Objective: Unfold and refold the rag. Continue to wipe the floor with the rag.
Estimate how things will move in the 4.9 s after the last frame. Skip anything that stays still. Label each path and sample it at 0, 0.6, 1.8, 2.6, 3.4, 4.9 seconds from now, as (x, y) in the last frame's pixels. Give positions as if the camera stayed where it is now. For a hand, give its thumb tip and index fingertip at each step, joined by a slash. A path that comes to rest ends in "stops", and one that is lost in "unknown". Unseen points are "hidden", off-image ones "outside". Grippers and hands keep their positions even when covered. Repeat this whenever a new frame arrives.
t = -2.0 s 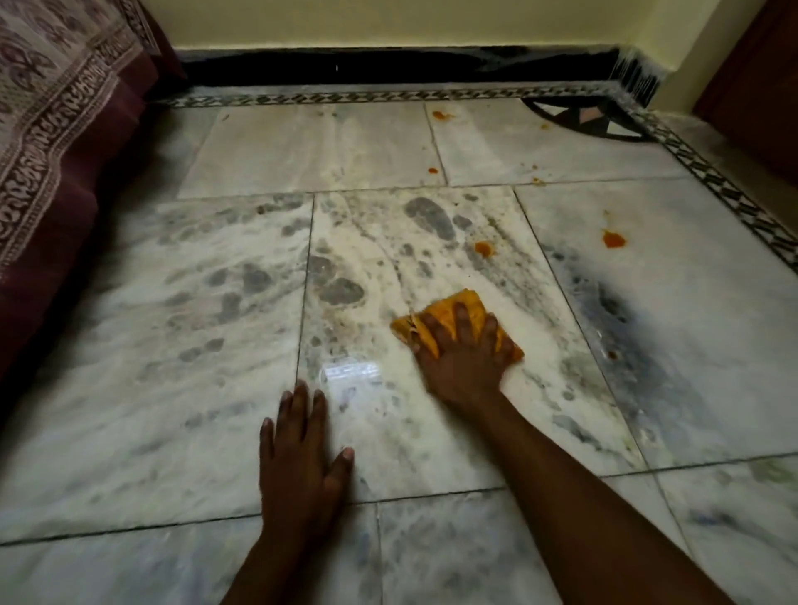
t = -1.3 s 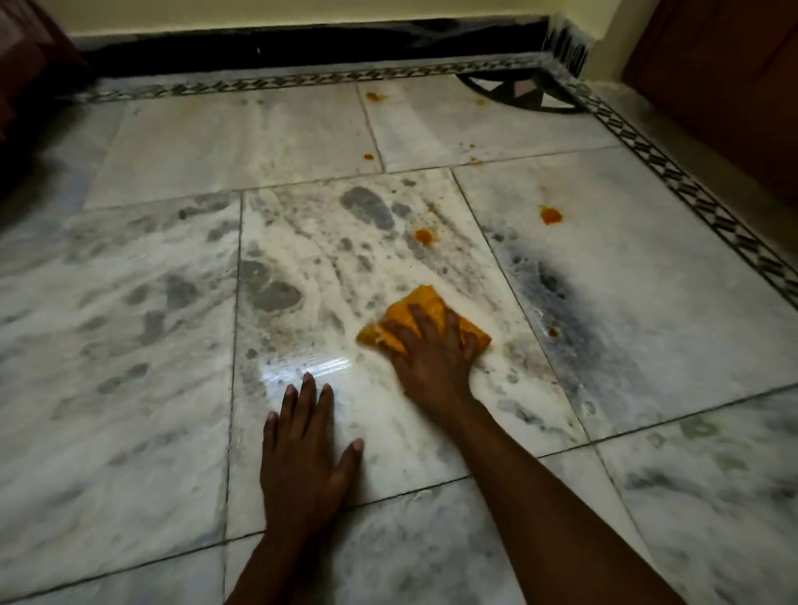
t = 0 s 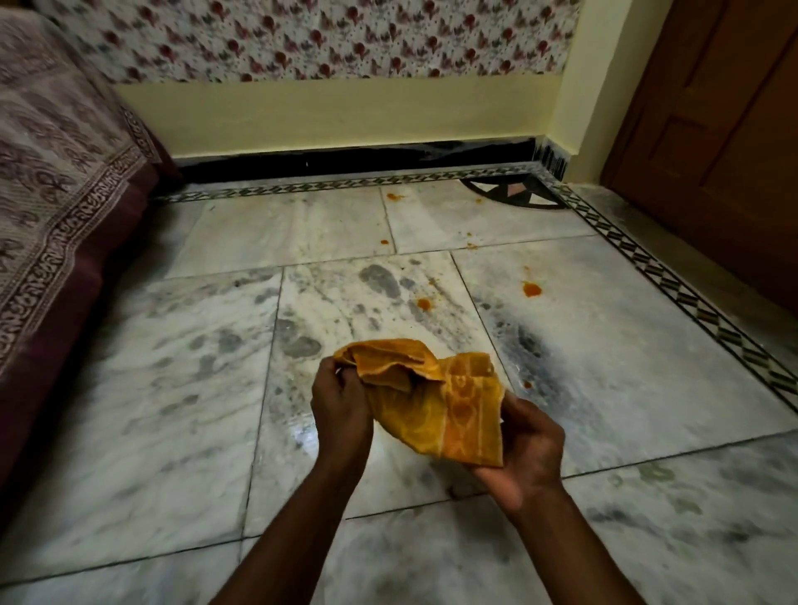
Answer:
orange patterned rag: (430, 399) (416, 373) (465, 407) (446, 336) (434, 273) (462, 330)
left hand: (347, 366)/(364, 363) (398, 288)/(370, 303) (439, 376)/(440, 363) (352, 330)/(342, 316) (345, 330)/(335, 313) (345, 331)/(336, 313)
right hand: (501, 398)/(473, 378) (445, 396)/(428, 358) (478, 392)/(493, 379) (418, 349)/(440, 317) (407, 279)/(433, 262) (429, 334)/(446, 310)

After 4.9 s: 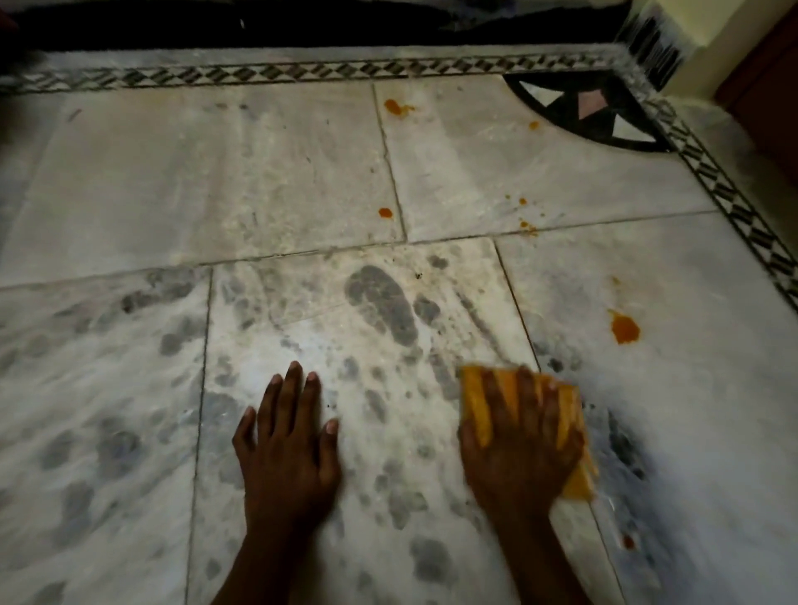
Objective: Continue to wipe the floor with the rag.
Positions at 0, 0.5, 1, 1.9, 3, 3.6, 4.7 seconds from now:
orange patterned rag: (524, 424) (519, 441) (472, 366) (437, 262) (427, 222) (357, 171) (413, 152)
left hand: (326, 424)/(309, 378) (318, 424)/(309, 388) (301, 294)/(284, 266) (301, 295)/(285, 265) (302, 293)/(285, 263) (303, 299)/(283, 268) (263, 161)/(253, 140)
right hand: (466, 422)/(495, 375) (455, 447)/(476, 393) (416, 389)/(430, 336) (397, 282)/(400, 247) (390, 235)/(395, 206) (329, 193)/(326, 167) (372, 151)/(390, 130)

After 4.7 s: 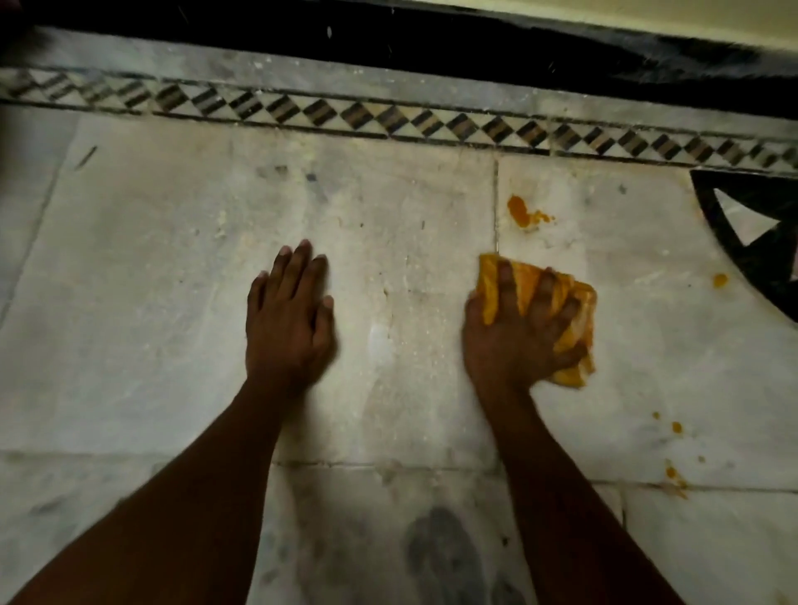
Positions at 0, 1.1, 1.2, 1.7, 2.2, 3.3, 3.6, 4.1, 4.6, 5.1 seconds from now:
orange patterned rag: (537, 317) (500, 215) (480, 243) (441, 194) (465, 174) (478, 207) (470, 259) (509, 273) (564, 289) (600, 320)
left hand: (326, 298)/(317, 255) (324, 299)/(316, 256) (323, 300)/(316, 258) (326, 299)/(318, 258) (325, 301)/(321, 261) (326, 301)/(320, 258) (329, 303)/(323, 262) (322, 301)/(314, 259) (328, 303)/(320, 259) (335, 313)/(324, 266)
right hand: (478, 296)/(511, 266) (444, 204)/(476, 169) (432, 262)/(448, 220) (395, 207)/(407, 170) (412, 164)/(436, 138) (419, 183)/(445, 153) (433, 296)/(428, 256) (463, 296)/(465, 257) (513, 306)/(525, 264) (549, 313)/(568, 273)

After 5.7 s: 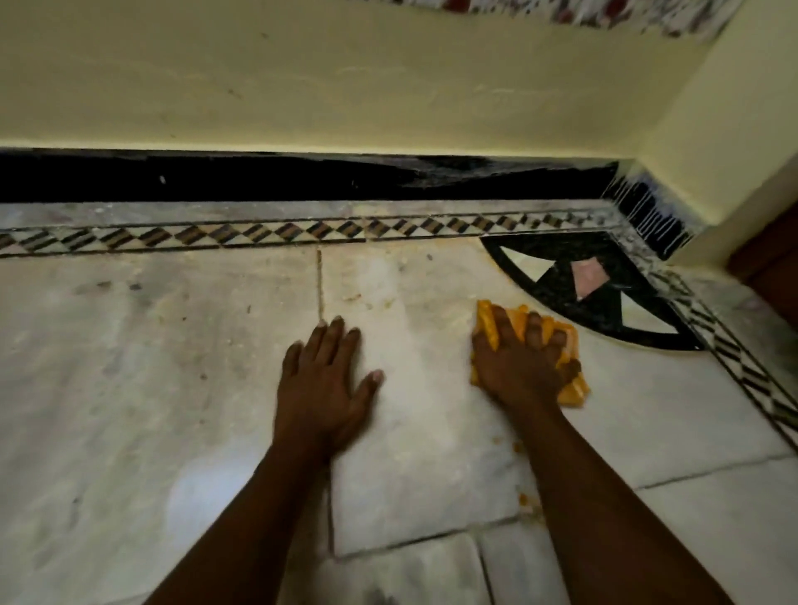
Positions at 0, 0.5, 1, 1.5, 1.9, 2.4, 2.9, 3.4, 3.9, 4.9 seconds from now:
orange patterned rag: (531, 352) (530, 316) (523, 306) (469, 297) (409, 285) (442, 299) (479, 355) (536, 444) (554, 499) (565, 564)
left hand: (373, 371)/(352, 327) (367, 369)/(348, 327) (368, 373)/(348, 329) (369, 371)/(349, 326) (369, 372)/(347, 327) (369, 369)/(349, 324) (371, 368)/(349, 326) (378, 412)/(353, 364) (420, 596)/(392, 507) outside/(384, 543)
right hand: (479, 331)/(503, 306) (486, 298)/(508, 278) (477, 296)/(501, 273) (437, 295)/(441, 269) (375, 298)/(371, 271) (406, 315)/(406, 283) (441, 378)/(438, 341) (490, 470)/(488, 424) (504, 524)/(500, 464) outside/(488, 532)

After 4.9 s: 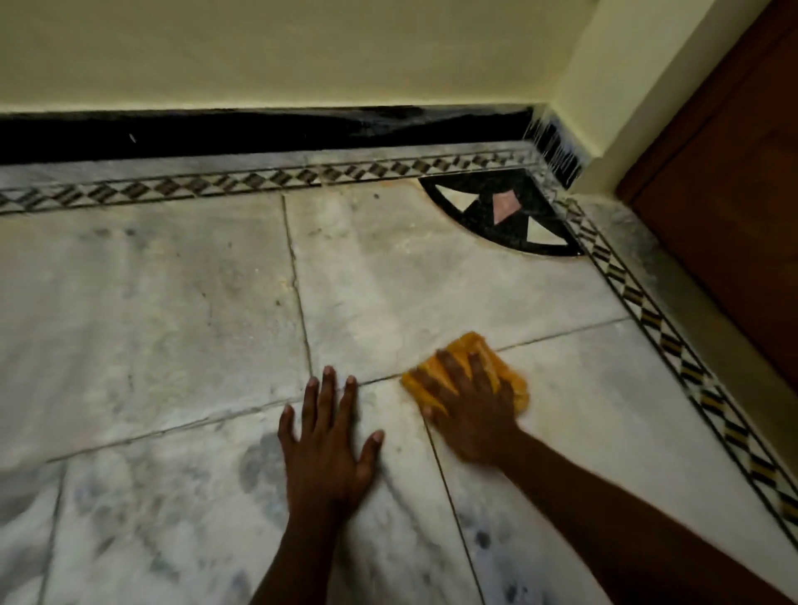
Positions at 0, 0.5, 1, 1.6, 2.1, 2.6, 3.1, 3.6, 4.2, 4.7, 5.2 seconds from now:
orange patterned rag: (464, 380) (549, 434) (554, 404) (504, 396) (561, 462) (568, 513) outside outside outside outside outside
left hand: (378, 432)/(349, 379) (387, 446)/(364, 389) (388, 440)/(362, 384) (391, 443)/(363, 384) (438, 537)/(399, 458) (450, 545)/(409, 472) outside outside outside outside outside
right hand: (426, 409)/(418, 372) (507, 401)/(522, 371) (507, 369)/(530, 347) (456, 384)/(469, 353) (508, 441)/(527, 406) (511, 495)/(533, 454) (588, 590)/(610, 542) outside outside outside outside

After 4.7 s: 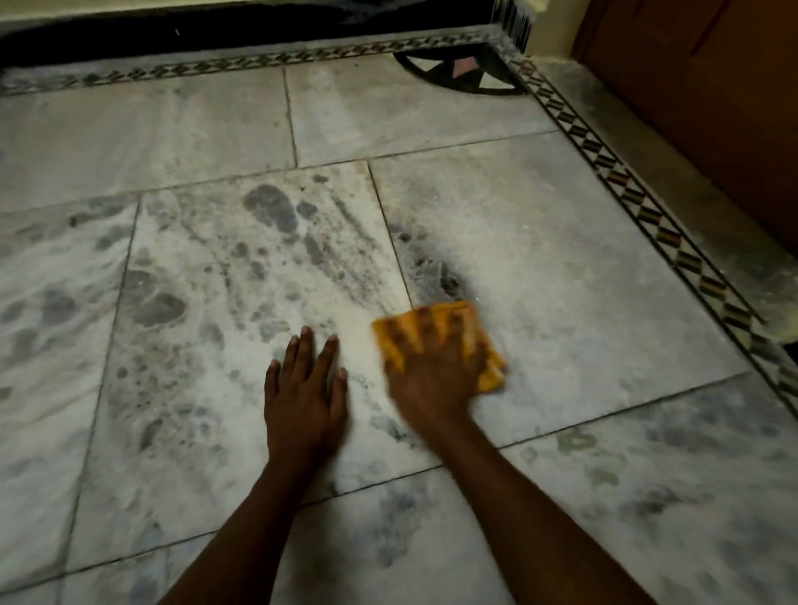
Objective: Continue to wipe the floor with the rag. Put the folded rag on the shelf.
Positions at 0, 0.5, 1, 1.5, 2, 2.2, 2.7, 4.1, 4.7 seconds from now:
orange patterned rag: (438, 348) (440, 350) (464, 323) (462, 337) (390, 231) hidden hidden hidden hidden
left hand: (339, 372)/(328, 335) (326, 376)/(317, 342) (323, 381)/(316, 345) (325, 386)/(315, 349) (310, 308)/(303, 290) outside unknown
right hand: (385, 363)/(385, 331) (386, 352)/(397, 315) (401, 316)/(422, 284) (410, 327)/(422, 301) (404, 199)/(391, 176) unknown

